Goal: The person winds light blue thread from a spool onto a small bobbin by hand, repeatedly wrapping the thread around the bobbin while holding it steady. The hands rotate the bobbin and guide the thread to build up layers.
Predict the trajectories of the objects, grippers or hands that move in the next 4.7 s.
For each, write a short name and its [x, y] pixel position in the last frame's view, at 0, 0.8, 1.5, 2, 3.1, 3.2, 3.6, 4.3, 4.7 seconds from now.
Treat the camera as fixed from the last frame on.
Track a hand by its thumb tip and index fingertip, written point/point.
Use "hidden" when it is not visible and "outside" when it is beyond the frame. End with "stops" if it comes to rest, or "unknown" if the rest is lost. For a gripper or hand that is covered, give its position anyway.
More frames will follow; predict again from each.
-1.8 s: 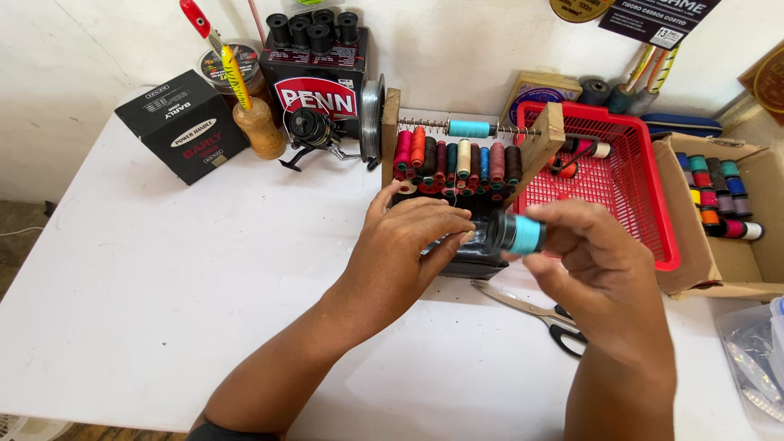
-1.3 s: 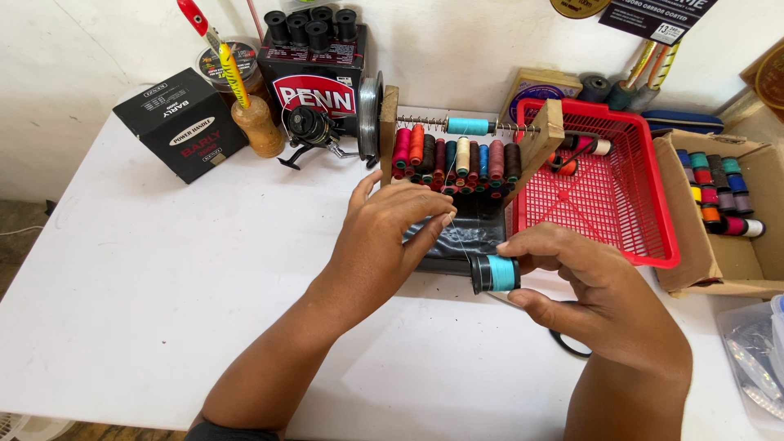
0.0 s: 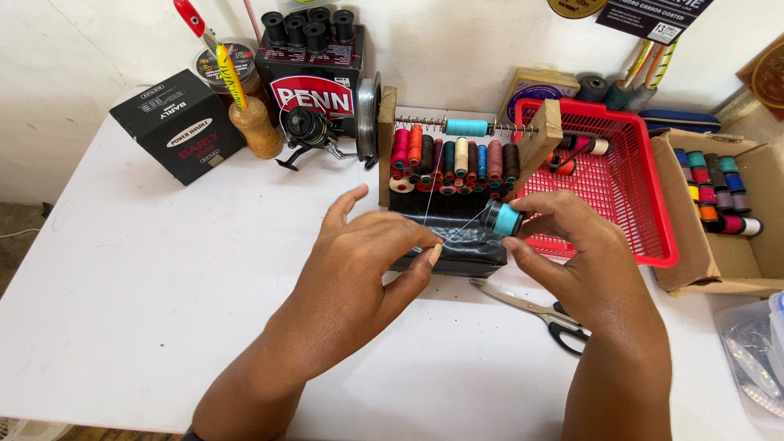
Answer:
black bobbin with light blue thread: [502, 219] [520, 220] [479, 296] [474, 273] [517, 208] [519, 207] [530, 202] [507, 229] [495, 244]
light blue thread strand: [441, 244] [451, 252] [438, 226] [422, 219] [437, 253] [439, 254] [441, 252] [439, 237] [435, 228]
left hand: [432, 253]/[435, 253] [445, 255]/[441, 261] [433, 229]/[433, 231] [414, 221]/[415, 228] [423, 263]/[427, 263] [428, 266]/[429, 266] [432, 260]/[427, 269] [432, 242]/[434, 244] [431, 231]/[432, 237]
right hand: [506, 248]/[511, 208] [527, 250]/[545, 207] [499, 320]/[487, 282] [487, 297]/[481, 267] [515, 237]/[532, 200] [517, 236]/[538, 201] [531, 230]/[558, 198] [520, 255]/[531, 219] [515, 270]/[517, 232]

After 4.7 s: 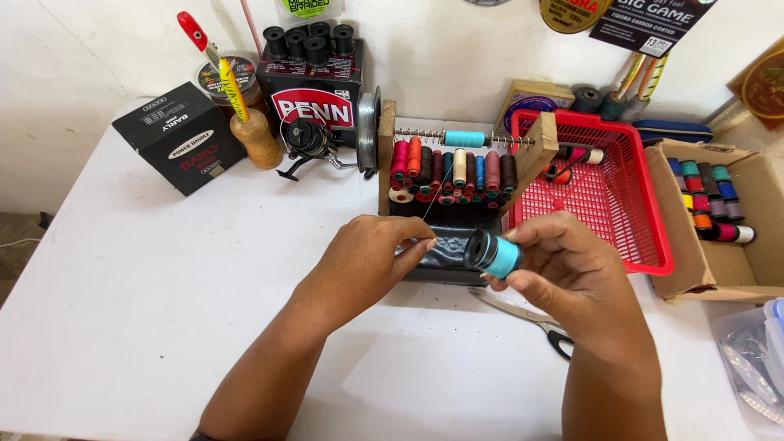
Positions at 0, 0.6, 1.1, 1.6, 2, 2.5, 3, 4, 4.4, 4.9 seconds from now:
black bobbin with light blue thread: [494, 255] [477, 314] [489, 243] [503, 224] [507, 217] [509, 225] [515, 219] [501, 271] [481, 285] [492, 242]
light blue thread strand: [435, 239] [428, 219] [427, 240] [427, 259] [412, 219] [467, 218] [480, 241] [467, 238] [439, 220] [443, 261]
left hand: [431, 242]/[432, 248] [422, 223]/[426, 223] [417, 249]/[424, 245] [414, 268]/[419, 265] [402, 228]/[405, 228] [481, 260]/[473, 188] [474, 250]/[478, 257] [462, 240]/[465, 251] [434, 229]/[440, 231] [435, 269]/[433, 272]
right hand: [514, 280]/[516, 242] [494, 335]/[485, 305] [493, 273]/[500, 237] [504, 252]/[521, 216] [508, 245]/[528, 212] [522, 243]/[530, 215] [532, 230]/[534, 212] [529, 290]/[516, 256] [497, 310]/[491, 281] [500, 271]/[503, 242]

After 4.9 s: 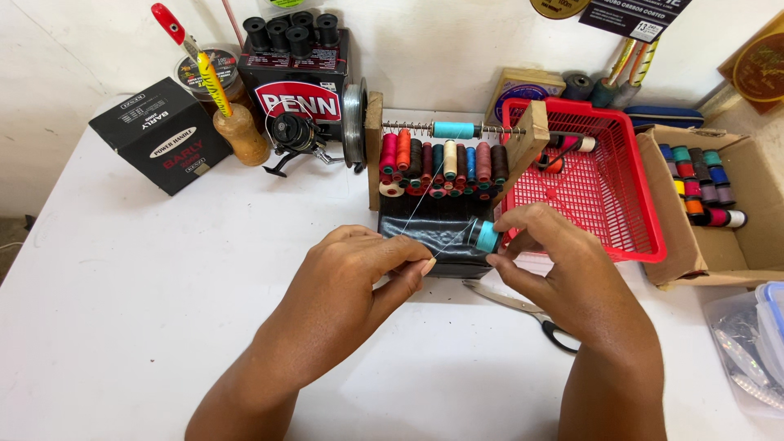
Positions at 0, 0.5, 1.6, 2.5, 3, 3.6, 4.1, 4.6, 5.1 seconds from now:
black bobbin with light blue thread: [484, 236] [506, 218] [481, 257] [450, 282] [474, 239] [492, 216] [493, 222] [477, 244] [458, 278]
light blue thread strand: [434, 257] [442, 270] [435, 240] [421, 224] [426, 249] [428, 259] [433, 254] [433, 247] [429, 240]
left hand: [425, 267]/[424, 270] [437, 275]/[428, 285] [433, 246]/[431, 246] [415, 229]/[415, 234] [418, 259]/[415, 265] [419, 268]/[415, 274] [424, 258]/[415, 268] [427, 250]/[421, 253] [424, 244]/[420, 247]
right hand: [492, 265]/[495, 235] [507, 248]/[526, 213] [497, 288]/[501, 248] [463, 307]/[461, 279] [480, 267]/[488, 242] [492, 246]/[509, 213] [501, 250]/[520, 219] [491, 273]/[496, 236] [481, 305]/[477, 265]

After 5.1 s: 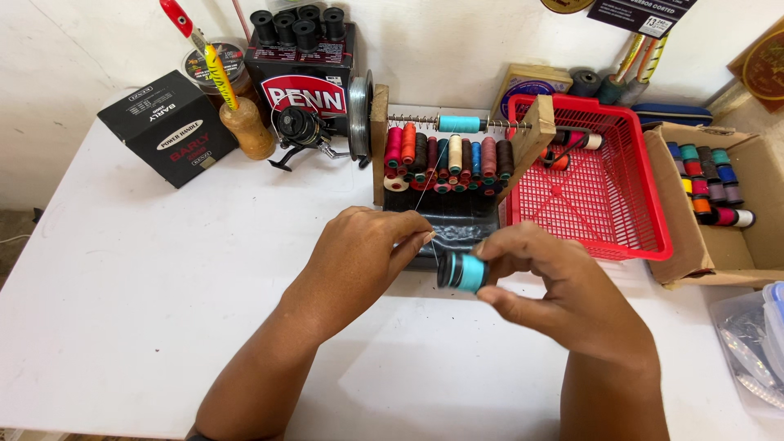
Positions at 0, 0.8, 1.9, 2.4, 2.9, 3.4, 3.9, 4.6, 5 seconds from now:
black bobbin with light blue thread: [462, 271] [473, 225] [487, 218] [478, 240] [459, 312] [480, 240] [496, 217] [520, 192] [520, 193]
light blue thread strand: [432, 233] [425, 238] [431, 242] [431, 235] [424, 217] [422, 235] [432, 250] [442, 254] [444, 250]
left hand: [428, 236]/[424, 239] [413, 247]/[415, 249] [424, 247]/[421, 249] [423, 240]/[423, 240] [414, 221]/[417, 221] [408, 245]/[415, 247] [420, 261]/[422, 260] [429, 262]/[426, 267] [432, 254]/[428, 262]
right hand: [484, 298]/[481, 258] [478, 257]/[488, 226] [496, 246]/[509, 214] [495, 270]/[500, 232] [483, 331]/[468, 305] [488, 269]/[491, 242] [499, 247]/[504, 216] [529, 217]/[540, 191] [522, 224]/[545, 188]

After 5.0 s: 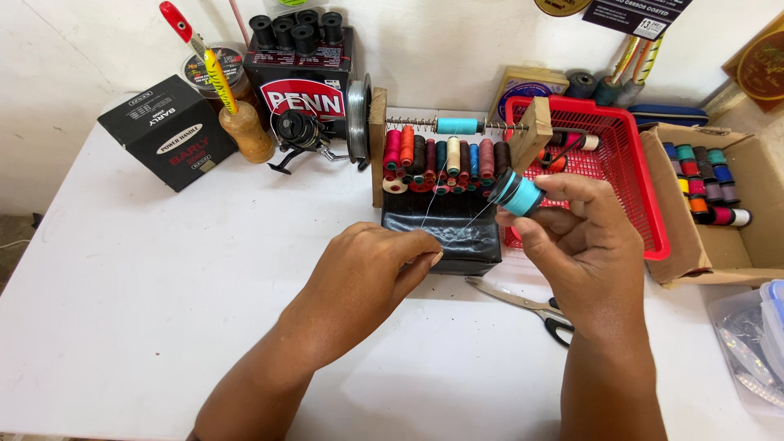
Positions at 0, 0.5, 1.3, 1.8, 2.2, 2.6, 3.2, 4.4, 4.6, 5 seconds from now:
black bobbin with light blue thread: [517, 194] [498, 216] [459, 299] [463, 251] [475, 231] [494, 212] [506, 209] [475, 287] [468, 312] [467, 280]
light blue thread strand: [442, 251] [439, 243] [421, 220] [418, 233] [421, 248] [426, 250] [433, 246] [429, 226] [423, 223] [421, 228]
left hand: [431, 255]/[427, 263] [431, 247]/[430, 250] [414, 222]/[416, 226] [409, 240]/[413, 239] [408, 258]/[413, 259] [415, 260]/[416, 263] [422, 251]/[421, 256] [421, 230]/[422, 231] [415, 226]/[418, 227] [413, 235]/[417, 236]
right hand: [520, 224]/[542, 189] [511, 235]/[514, 205] [479, 318]/[461, 282] [472, 283]/[469, 249] [481, 264]/[485, 228] [496, 242]/[512, 203] [516, 233]/[530, 203] [500, 307]/[484, 269] [486, 333]/[471, 300] [482, 306]/[474, 274]

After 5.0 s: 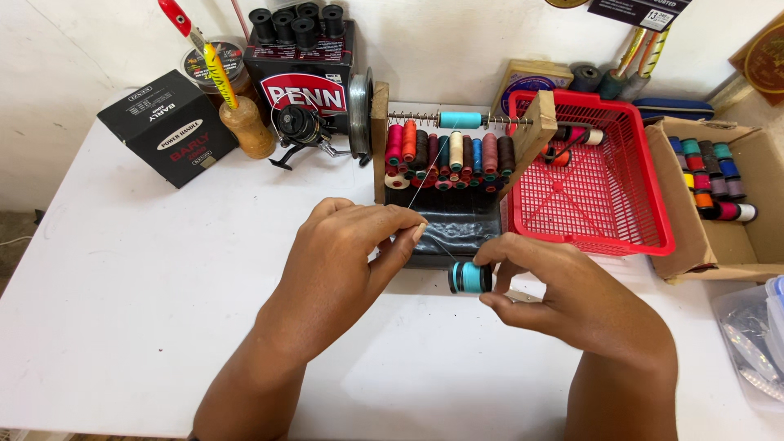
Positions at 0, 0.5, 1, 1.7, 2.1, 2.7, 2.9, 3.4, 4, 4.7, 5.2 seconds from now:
black bobbin with light blue thread: [470, 277] [485, 230] [506, 206] [519, 192] [517, 197] [494, 221] [487, 229] [469, 297] [477, 229] [498, 206] [508, 194]
light blue thread strand: [424, 224] [432, 251] [438, 255] [446, 252] [445, 248] [443, 238] [441, 235] [431, 219] [427, 238] [438, 248] [440, 246]
left hand: [416, 232]/[419, 232] [418, 261]/[425, 257] [425, 263]/[424, 270] [437, 257]/[427, 271] [436, 250]/[428, 262] [437, 242]/[435, 246] [435, 239]/[434, 243] [423, 223]/[427, 221] [410, 247]/[416, 251] [427, 258]/[426, 260] [428, 252]/[429, 253]
right hand: [485, 303]/[477, 271] [493, 263]/[497, 225] [509, 237]/[523, 199] [522, 226]/[545, 185] [524, 224]/[538, 189] [516, 233]/[505, 212] [509, 238]/[497, 217] [489, 315]/[472, 280] [486, 262]/[490, 224] [500, 237]/[518, 196] [510, 232]/[530, 186]

